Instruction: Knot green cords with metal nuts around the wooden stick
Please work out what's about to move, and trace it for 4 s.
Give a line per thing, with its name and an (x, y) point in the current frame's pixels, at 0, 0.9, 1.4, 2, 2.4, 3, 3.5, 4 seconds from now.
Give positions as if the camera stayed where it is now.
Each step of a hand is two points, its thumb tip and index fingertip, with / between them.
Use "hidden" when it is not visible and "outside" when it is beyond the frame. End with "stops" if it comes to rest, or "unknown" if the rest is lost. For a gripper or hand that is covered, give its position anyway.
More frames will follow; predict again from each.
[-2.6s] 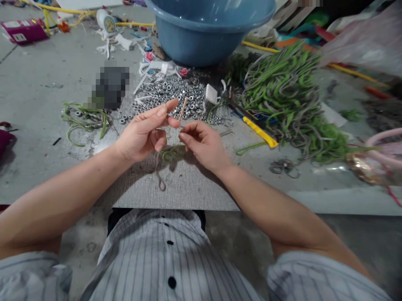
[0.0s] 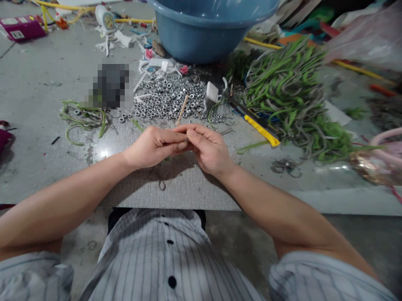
green cord with metal nuts: hidden (170, 153) (175, 151) (179, 155) (180, 148) (178, 147) (180, 142) (179, 145)
small silver metal nut: hidden (185, 132) (187, 133) (179, 151) hidden hidden hidden hidden
left hand: (188, 147)/(183, 158) (194, 138)/(187, 147) (195, 138)/(184, 143) (193, 140)/(184, 153) (190, 139)/(178, 153) (192, 138)/(182, 155) (188, 133)/(173, 149) (188, 133)/(173, 154)
right hand: (186, 130)/(173, 134) (189, 129)/(179, 133) (191, 130)/(186, 134) (189, 131)/(185, 142) (187, 131)/(180, 150) (187, 132)/(190, 153) (185, 129)/(179, 147) (187, 127)/(186, 151)

